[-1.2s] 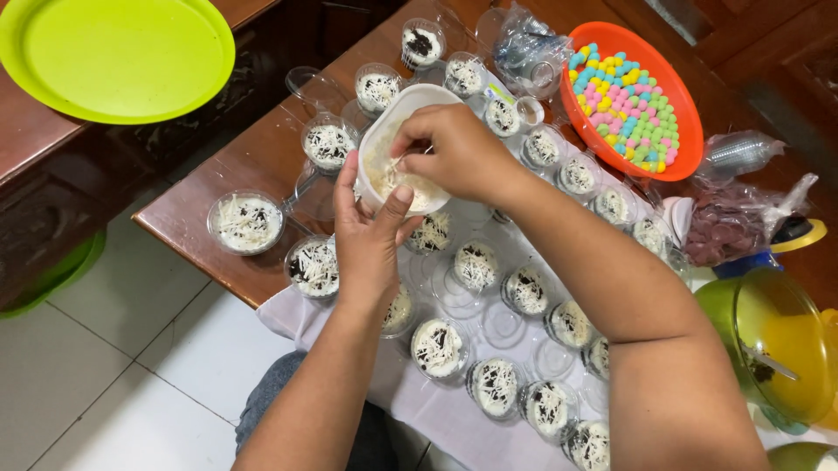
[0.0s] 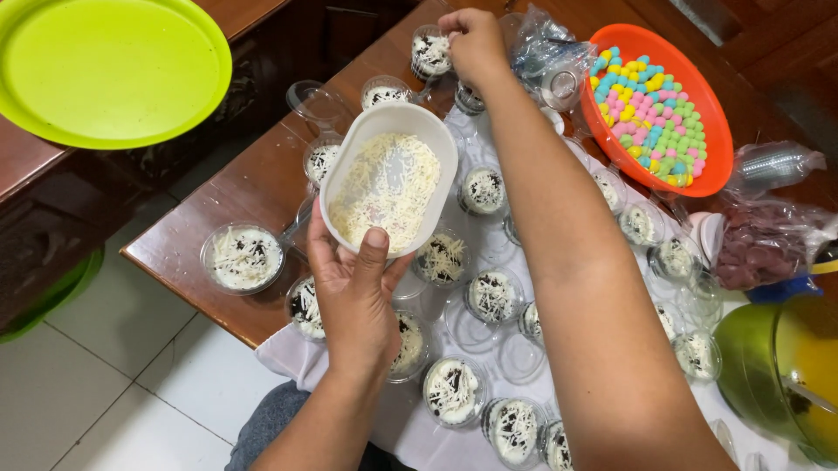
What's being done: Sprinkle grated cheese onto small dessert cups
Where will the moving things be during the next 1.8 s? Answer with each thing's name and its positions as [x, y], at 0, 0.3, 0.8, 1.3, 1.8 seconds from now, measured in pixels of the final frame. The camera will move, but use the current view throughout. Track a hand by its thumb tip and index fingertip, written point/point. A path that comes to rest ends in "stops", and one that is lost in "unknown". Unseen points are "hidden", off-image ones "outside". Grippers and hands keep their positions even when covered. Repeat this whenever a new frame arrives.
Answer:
white plastic container of grated cheese: [389, 181] [391, 181] [398, 182] [456, 216] [601, 405]
left hand: [376, 237]/[327, 198] [379, 237]/[328, 197] [386, 238]/[335, 197] [434, 255]/[396, 211] [578, 410]/[558, 351]
right hand: [454, 37]/[442, 24] [463, 52]/[444, 48] [469, 55]/[444, 49] [474, 167]/[499, 184] [666, 447]/[658, 433]

